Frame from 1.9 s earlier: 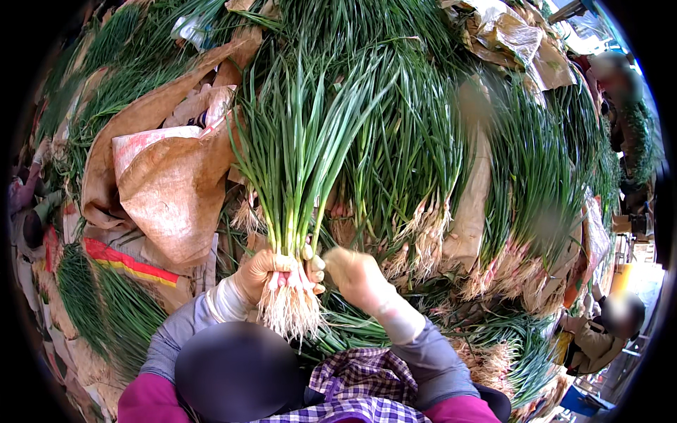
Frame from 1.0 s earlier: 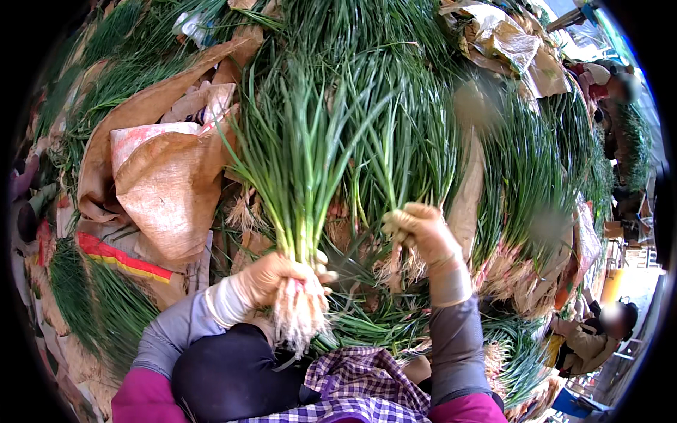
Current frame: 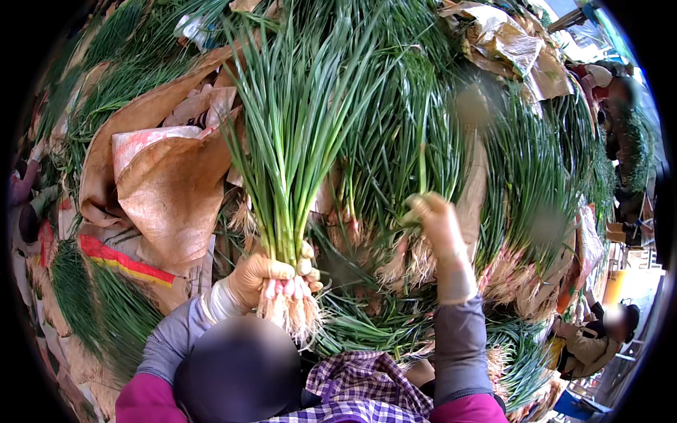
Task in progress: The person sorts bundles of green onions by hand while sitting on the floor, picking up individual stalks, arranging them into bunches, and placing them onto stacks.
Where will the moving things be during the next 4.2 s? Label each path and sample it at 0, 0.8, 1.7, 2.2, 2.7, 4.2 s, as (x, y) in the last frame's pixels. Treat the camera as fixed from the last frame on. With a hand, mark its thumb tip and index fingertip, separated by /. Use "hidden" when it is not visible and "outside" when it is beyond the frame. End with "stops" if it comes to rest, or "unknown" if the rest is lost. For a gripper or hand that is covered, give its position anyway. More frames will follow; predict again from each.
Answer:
large bunch of green onions: (286, 190) (277, 193) (291, 205) (294, 206) (306, 195) (105, 392)
green onion stalk: hidden hidden (360, 208) (333, 216) hidden hidden
left hand: (287, 274)/(309, 250) (272, 255)/(301, 235) (302, 265)/(316, 254) (306, 262)/(317, 254) (340, 269)/(356, 243) (121, 404)/(118, 389)
right hand: (413, 199)/(408, 203) (342, 322)/(342, 315) (357, 231)/(347, 235) (338, 230)/(329, 240) (309, 297)/(326, 254) (414, 309)/(417, 283)

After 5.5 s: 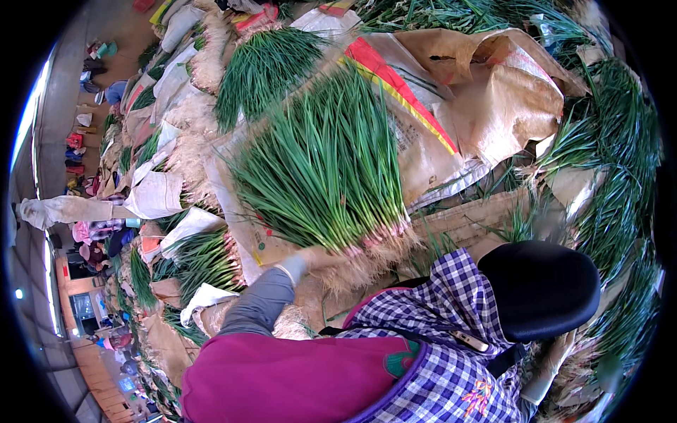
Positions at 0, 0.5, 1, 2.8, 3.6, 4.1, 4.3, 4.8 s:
green onion stalk: hidden hidden hidden (597, 234) (591, 226) (606, 140) (609, 113) (564, 127)
left hand: (343, 258)/(334, 252) (330, 230)/(327, 212) (415, 186)/(404, 183) (576, 257)/(574, 259) (571, 234)/(569, 250) (595, 142)/(596, 157) (599, 120)/(602, 134) (552, 144)/(548, 141)
right hand: (568, 324)/(569, 314) (551, 321)/(556, 315) (495, 288)/(502, 275) (578, 261)/(574, 258) (582, 230)/(579, 228) (582, 263)/(578, 260) (580, 271)/(578, 268) (591, 260)/(588, 259)

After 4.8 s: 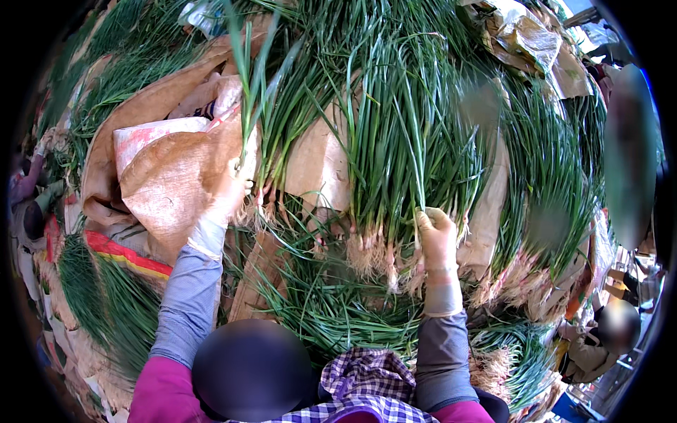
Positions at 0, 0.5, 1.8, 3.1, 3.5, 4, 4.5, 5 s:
small bunch of green onions: (420, 190) (360, 214) (345, 210) (320, 182) (333, 187) (362, 214) (348, 214) (274, 184)
left hand: (245, 163)/(244, 160) (352, 258)/(353, 267) (348, 268)/(344, 264) (311, 234)/(326, 227) (338, 262)/(347, 252) (366, 280)/(359, 275) (342, 271)/(352, 266) (250, 247)/(255, 231)
right hand: (419, 215)/(417, 212) (359, 245)/(360, 252) (359, 235)/(356, 231) (360, 247)/(377, 231) (434, 214)/(453, 203) (395, 246)/(389, 247) (368, 267)/(366, 271) (387, 219)/(400, 209)

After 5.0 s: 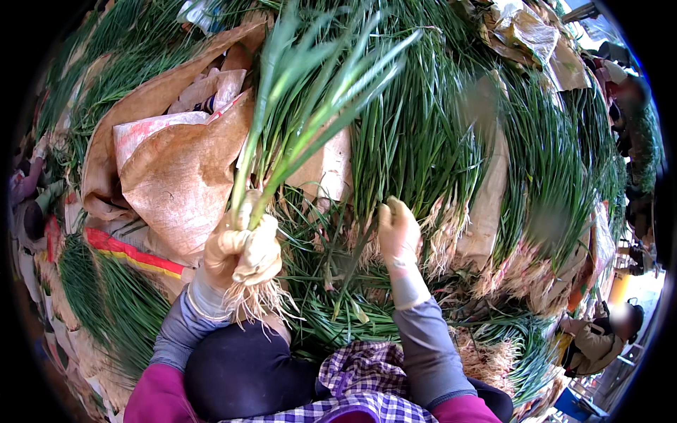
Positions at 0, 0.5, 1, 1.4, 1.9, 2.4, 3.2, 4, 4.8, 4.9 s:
small bunch of green onions: (267, 169) (303, 182) (310, 184) (309, 184) (308, 184) (316, 186) (299, 187) (334, 199) (327, 192) (324, 191)
left hand: (243, 233)/(248, 217) (301, 224)/(320, 212) (318, 235)/(328, 226) (322, 238)/(326, 229) (320, 237)/(324, 230) (328, 246)/(331, 239) (317, 243)/(316, 229) (351, 267)/(346, 258) (328, 256)/(334, 249) (326, 255)/(336, 248)
right hand: (382, 210)/(394, 198) (446, 211)/(443, 213) (393, 217)/(399, 214) (408, 215)/(409, 208) (402, 219)/(406, 213) (422, 195)/(424, 196) (367, 208)/(370, 216) (362, 227)/(359, 232) (355, 241)/(345, 246) (346, 219)/(336, 224)

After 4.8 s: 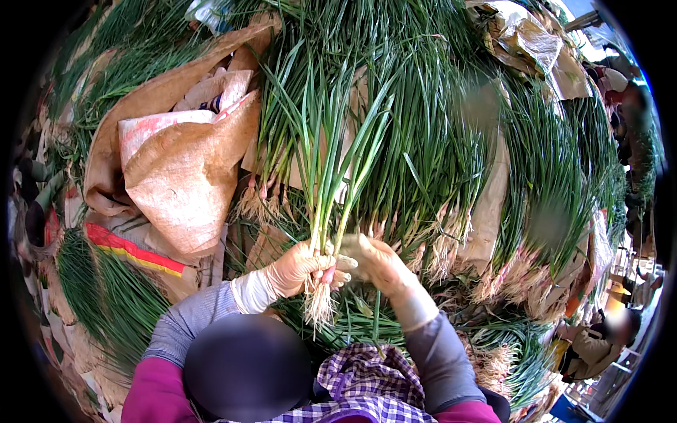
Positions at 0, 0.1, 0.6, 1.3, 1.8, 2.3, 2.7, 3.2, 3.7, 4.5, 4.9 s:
small bunch of green onions: (329, 196) (326, 195) (319, 195) (318, 195) (299, 189) (323, 188) (327, 189) (294, 180) (291, 175) (298, 188) (304, 188)
left hand: (329, 258)/(335, 252) (327, 258)/(337, 251) (319, 252)/(329, 244) (323, 256)/(329, 252) (299, 248)/(316, 220) (341, 260)/(341, 255) (350, 257)/(347, 249) (312, 233)/(315, 225) (313, 257)/(311, 239) (314, 255)/(314, 230) (316, 254)/(315, 228)
right hand: (356, 244)/(345, 249) (347, 223)/(337, 227) (348, 274)/(355, 273) (346, 209)/(342, 205) (368, 232)/(377, 238) (396, 215)/(388, 215) (347, 230)/(346, 228) (430, 217)/(438, 212) (405, 188)/(408, 189) (380, 207)/(387, 209) (371, 215)/(379, 212)

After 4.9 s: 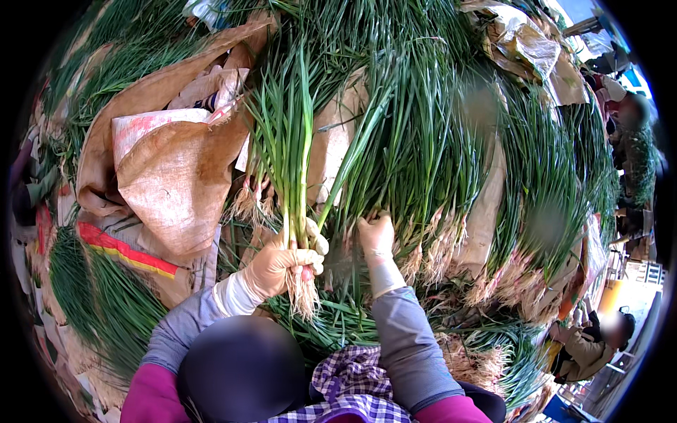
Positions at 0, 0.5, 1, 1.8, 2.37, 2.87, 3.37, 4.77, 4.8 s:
small bunch of green onions: (299, 190) (310, 196) (319, 200) (313, 200) (299, 195) (295, 191) (303, 193) stops
left hand: (311, 258)/(310, 232) (329, 257)/(332, 248) (333, 267)/(332, 259) (325, 267)/(321, 263) (304, 246)/(323, 230) (311, 270)/(329, 234) (317, 261)/(329, 235) (310, 253)/(320, 256) (308, 254)/(318, 256)
right hand: (365, 217)/(374, 214) (394, 243)/(397, 235) (342, 234)/(332, 230) (332, 233)/(340, 244) (359, 209)/(369, 214) (419, 195)/(417, 200) (393, 213)/(394, 207) (329, 208)/(328, 213) (328, 208)/(327, 213)

